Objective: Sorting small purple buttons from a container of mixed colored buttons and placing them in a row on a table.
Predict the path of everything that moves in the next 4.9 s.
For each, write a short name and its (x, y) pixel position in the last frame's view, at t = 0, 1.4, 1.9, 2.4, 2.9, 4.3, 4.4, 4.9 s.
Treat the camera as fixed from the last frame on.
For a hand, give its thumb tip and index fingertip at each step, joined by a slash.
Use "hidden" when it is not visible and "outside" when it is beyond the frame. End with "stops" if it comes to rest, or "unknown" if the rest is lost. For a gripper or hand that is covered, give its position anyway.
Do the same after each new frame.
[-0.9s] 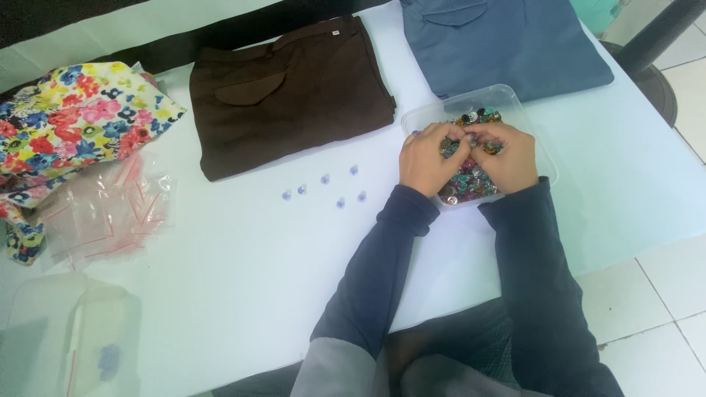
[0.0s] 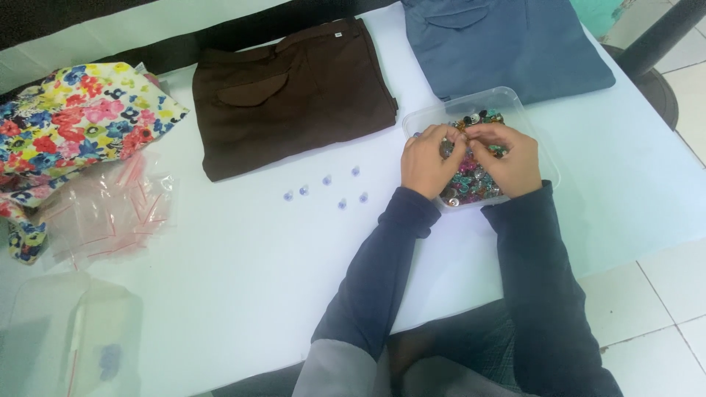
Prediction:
small purple button: hidden (462, 138) (419, 167) (314, 209) (319, 213) (313, 212) stops
left hand: (462, 135)/(458, 144) (461, 147)/(464, 134) (424, 177)/(424, 164) (314, 216)/(314, 208) (322, 220)/(321, 211) (317, 216)/(317, 208) (318, 215)/(317, 208) (322, 215)/(317, 200)
right hand: (473, 142)/(465, 129) (470, 142)/(473, 118) (418, 177)/(421, 138) (339, 207)/(330, 192) (345, 211)/(343, 203) (370, 203)/(363, 195) (370, 202)/(363, 194) (369, 198)/(356, 181)

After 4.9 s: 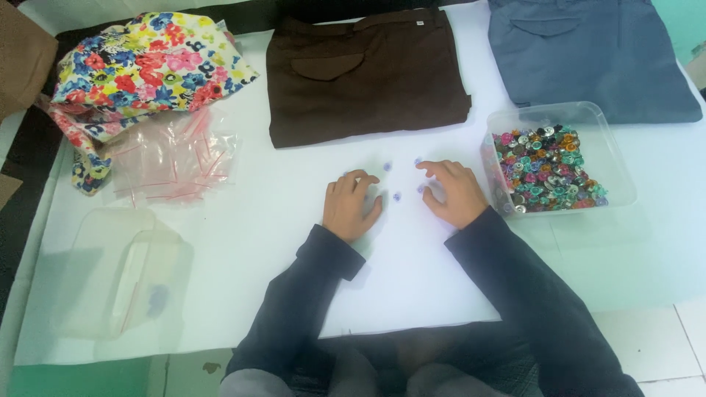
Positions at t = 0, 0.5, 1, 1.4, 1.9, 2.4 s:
pile of mixed colored buttons: (546, 170) (546, 170) (538, 156) (531, 154) (539, 156) (546, 162)
left hand: (378, 199)/(375, 183) (502, 199)/(509, 184) (536, 203)/(529, 162) (531, 204)/(521, 160) (524, 181)/(522, 163) (528, 176)/(542, 143)
right hand: (427, 190)/(418, 171) (528, 184)/(519, 164) (535, 190)/(538, 149) (538, 182)/(535, 150) (549, 179)/(544, 146) (551, 168)/(560, 142)

